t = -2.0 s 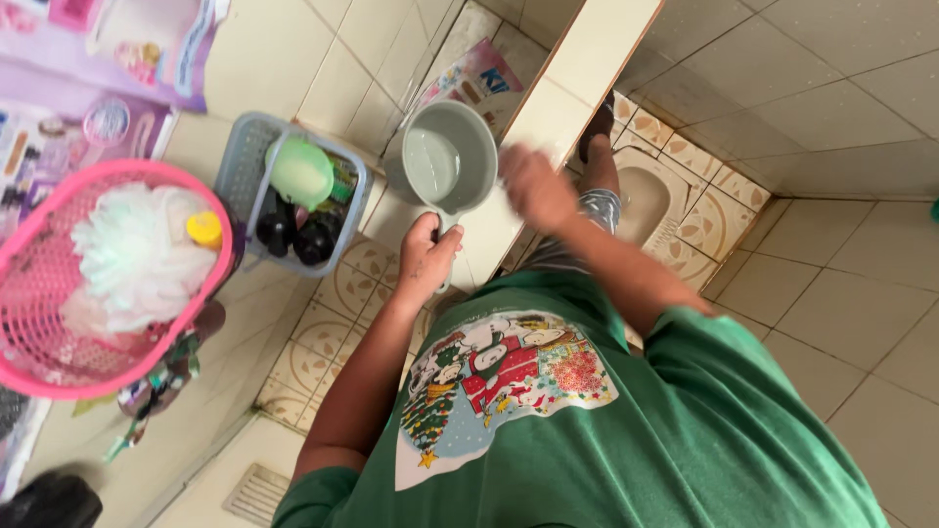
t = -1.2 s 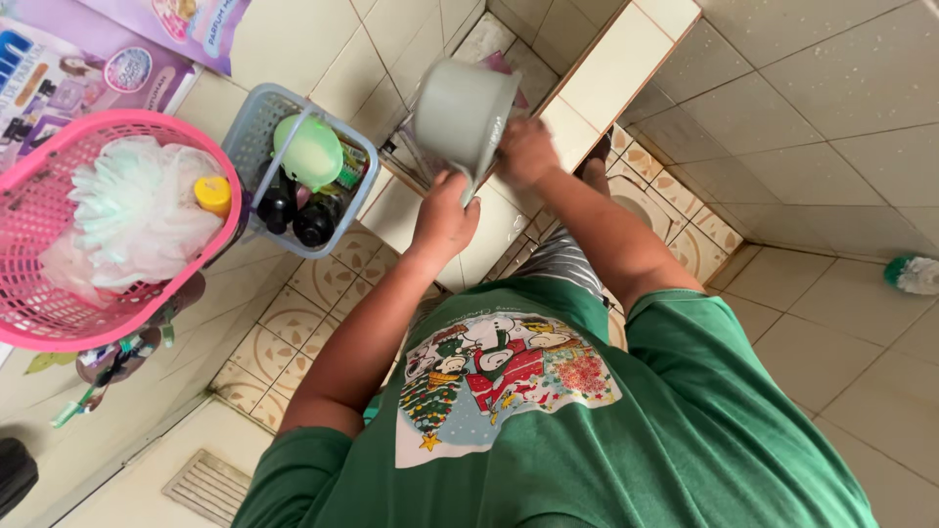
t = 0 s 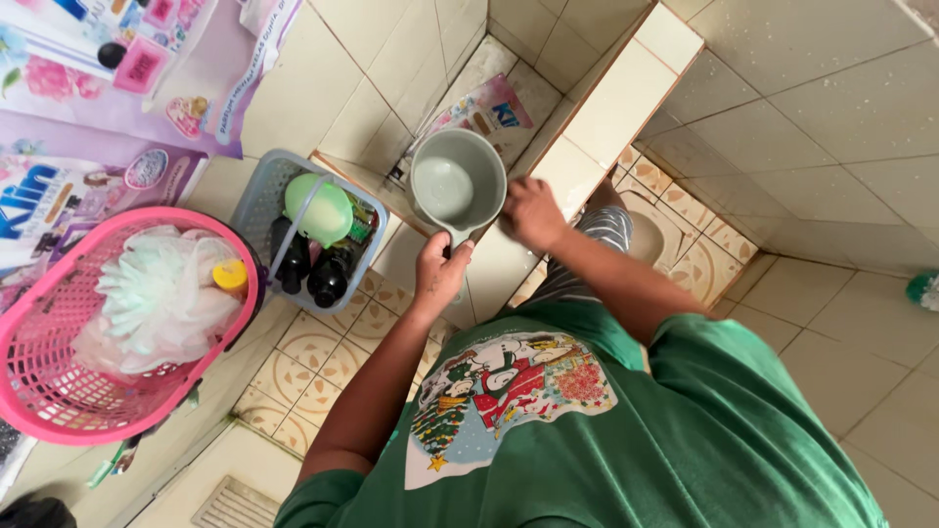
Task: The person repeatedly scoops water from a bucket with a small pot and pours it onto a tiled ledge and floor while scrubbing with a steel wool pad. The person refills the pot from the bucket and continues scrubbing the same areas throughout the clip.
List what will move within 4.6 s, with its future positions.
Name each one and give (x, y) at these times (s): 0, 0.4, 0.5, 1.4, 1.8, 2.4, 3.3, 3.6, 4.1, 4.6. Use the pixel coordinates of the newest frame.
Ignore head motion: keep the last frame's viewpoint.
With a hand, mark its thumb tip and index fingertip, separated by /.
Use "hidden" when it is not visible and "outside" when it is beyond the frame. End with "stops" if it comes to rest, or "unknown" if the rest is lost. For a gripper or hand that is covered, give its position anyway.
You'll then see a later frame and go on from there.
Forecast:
grey plastic water scoop: (458, 182) (434, 147) (432, 140) (431, 131) (429, 135) (433, 124) (436, 135) (429, 130) (413, 165) (422, 166)
dark steel wool pad: (508, 217) (482, 33) outside outside outside outside outside outside outside outside
left hand: (469, 245)/(461, 255) (475, 205)/(465, 202) (476, 195)/(465, 193) (479, 174)/(466, 176) (477, 183)/(462, 185) (481, 173)/(469, 171) (484, 185)/(473, 185) (475, 181)/(466, 185) (456, 214)/(449, 215) (459, 220)/(448, 218)
right hand: (512, 212)/(504, 197) (490, 38)/(479, 37) outside outside outside outside outside outside outside outside

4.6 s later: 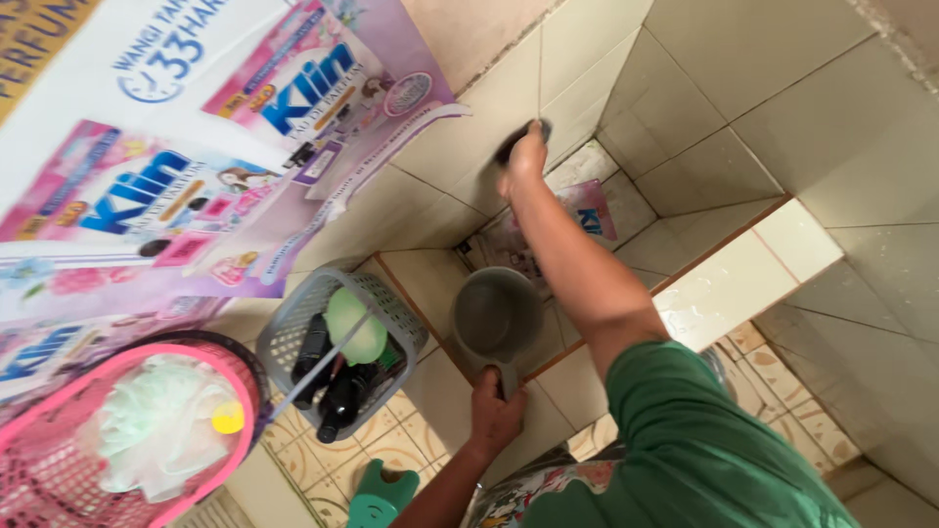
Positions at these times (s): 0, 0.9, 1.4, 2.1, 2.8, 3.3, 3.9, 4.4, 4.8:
grey plastic water scoop: (497, 317) (494, 321) (478, 324) (508, 322) (523, 393) (469, 367) (466, 377) (457, 379) (452, 378)
dark steel wool pad: (524, 138) (512, 121) (419, 217) (678, 237) (500, 292) (410, 320) (439, 353) (380, 298) (358, 296)
left hand: (520, 391)/(509, 382) (518, 391)/(507, 381) (518, 387)/(508, 380) (530, 386)/(519, 379) (535, 476)/(525, 457) (492, 485)/(477, 456) (481, 493)/(467, 450) (474, 494)/(460, 452) (473, 495)/(458, 461)
right hand: (524, 121)/(526, 122) (520, 121)/(500, 114) (450, 179)/(432, 182) (668, 260)/(665, 235) (585, 265)/(593, 255) (398, 327)/(402, 321) (407, 346)/(408, 339) (377, 304)/(376, 295) (376, 304)/(367, 293)

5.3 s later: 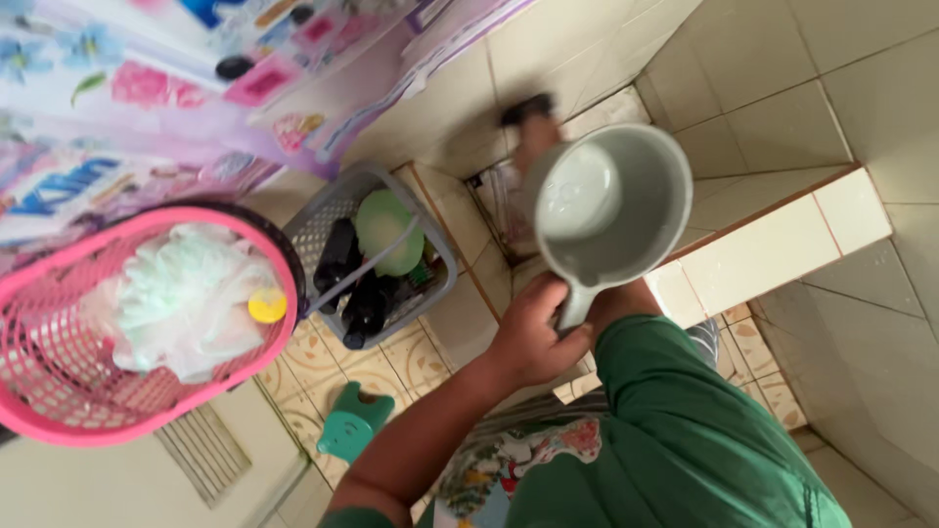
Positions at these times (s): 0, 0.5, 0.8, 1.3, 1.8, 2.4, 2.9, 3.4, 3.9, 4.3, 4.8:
grey plastic water scoop: (609, 207) (579, 261) (596, 271) (603, 305) (602, 340) (588, 349) (585, 353) (581, 361) (651, 404) outside outside
dark steel wool pad: (527, 111) (669, 148) (777, 176) (678, 315) (638, 351) (573, 391) (567, 375) (613, 357) (574, 467) outside outside
left hand: (584, 330)/(580, 291) (564, 352)/(559, 333) (571, 358)/(566, 345) (572, 381)/(566, 367) (563, 412)/(559, 397) (550, 419)/(548, 404) (547, 425)/(546, 409) (544, 435)/(549, 415) (579, 478)/(596, 459) outside outside

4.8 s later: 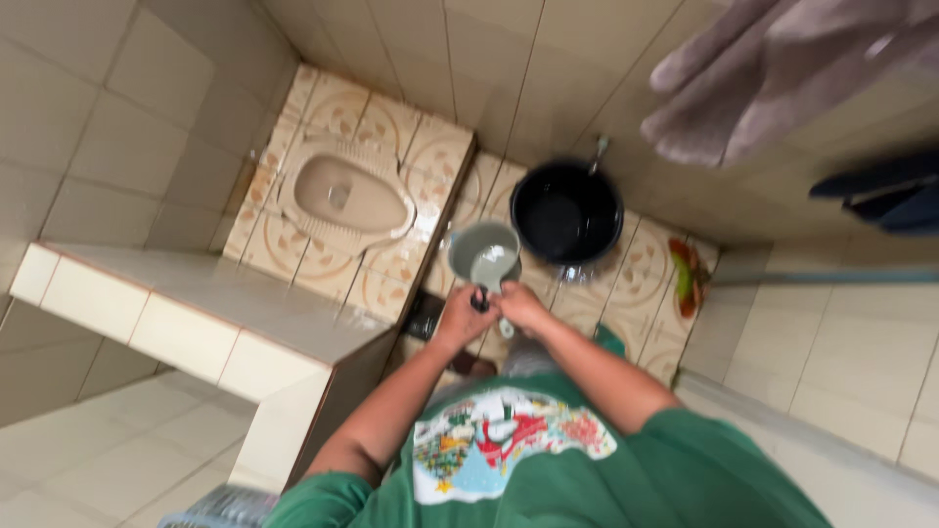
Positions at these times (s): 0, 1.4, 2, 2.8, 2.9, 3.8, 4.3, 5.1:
grey plastic water scoop: (486, 257) (577, 216) (571, 208) (472, 319) (453, 323) (342, 360) (340, 330) (319, 354)
dark steel wool pad: (480, 301) (481, 257) (495, 275) (505, 369) (492, 368) (411, 362) (384, 323) (321, 311)
left hand: (498, 306)/(480, 299) (487, 264)/(477, 261) (502, 282)/(491, 280) (476, 349)/(496, 358) (460, 352)/(485, 356) (379, 362)/(391, 358) (368, 341)/(376, 335) (354, 356)/(368, 353)
right hand: (490, 295)/(492, 301) (564, 226)/(568, 229) (577, 230)/(576, 230) (525, 357)/(512, 347) (508, 363)/(495, 355) (407, 379)/(397, 370) (365, 318)/(376, 326) (350, 309)/(322, 314)

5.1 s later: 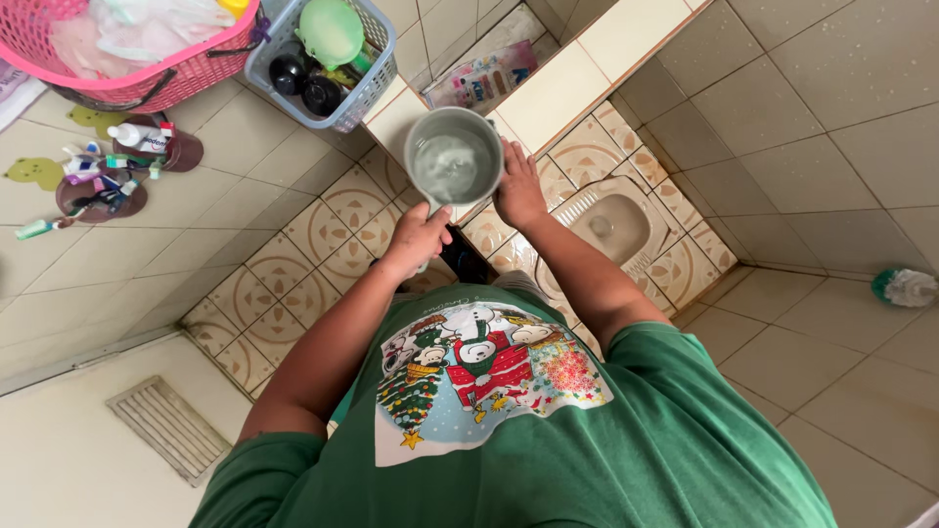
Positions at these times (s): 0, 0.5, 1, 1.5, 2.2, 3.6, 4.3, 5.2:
grey plastic water scoop: (453, 158) (463, 123) (442, 162) (455, 106) (403, 181) (367, 201) (409, 142) (437, 119)
dark steel wool pad: (500, 152) (513, 97) (559, 80) (509, 109) (577, 77) (406, 161) (466, 149) (533, 87)
left hand: (449, 211)/(448, 222) (457, 169)/(444, 167) (429, 209)/(424, 217) (454, 166)/(439, 161) (395, 240)/(399, 239) (365, 265)/(363, 248) (416, 210)/(406, 189) (435, 187)/(430, 165)
right hand: (493, 184)/(493, 149) (505, 143)/(508, 100) (534, 118)/(545, 76) (498, 147)/(502, 99) (558, 112)/(568, 69) (432, 179)/(415, 155) (473, 174)/(466, 148) (529, 121)/(532, 84)

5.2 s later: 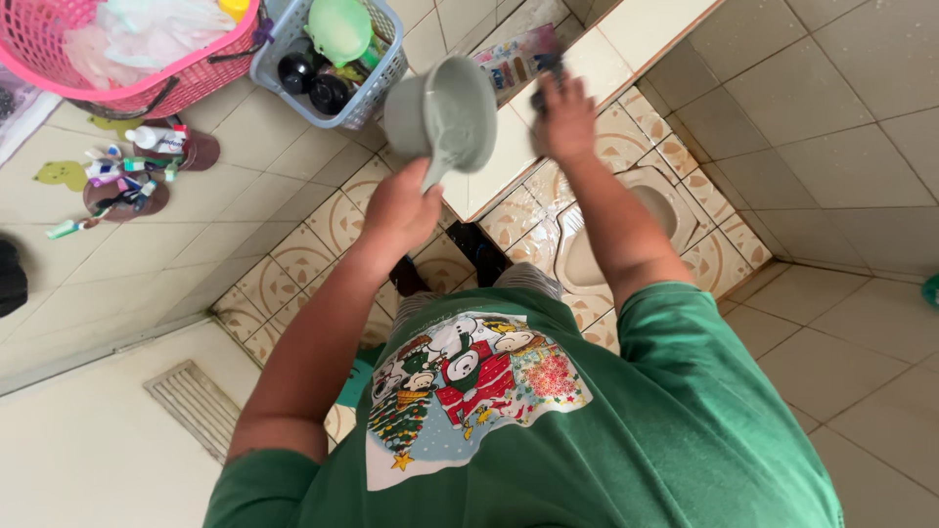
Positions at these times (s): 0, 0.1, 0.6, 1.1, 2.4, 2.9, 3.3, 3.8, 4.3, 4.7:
grey plastic water scoop: (443, 116) (466, 75) (495, 85) (404, 170) (377, 187) (373, 232) (395, 209) (453, 119) (481, 64) (439, 125)
dark steel wool pad: (547, 81) (526, 88) (575, 77) (488, 124) (407, 120) (386, 147) (477, 144) (512, 120) (550, 95) (582, 73)
left hand: (439, 187)/(435, 163) (466, 159)/(459, 135) (466, 151)/(470, 144) (393, 239)/(388, 217) (356, 226)/(368, 226) (347, 278)/(363, 264) (367, 260)/(382, 245) (439, 203)/(442, 166) (449, 172)/(460, 128) (423, 218)/(421, 176)
right hand: (542, 117)/(546, 77) (526, 130)/(526, 95) (562, 122)/(567, 78) (484, 155)/(477, 120) (420, 159)/(406, 124) (414, 159)/(388, 133) (503, 167)/(486, 149) (488, 168)/(483, 138) (490, 144)/(485, 114) (563, 113)/(572, 75)

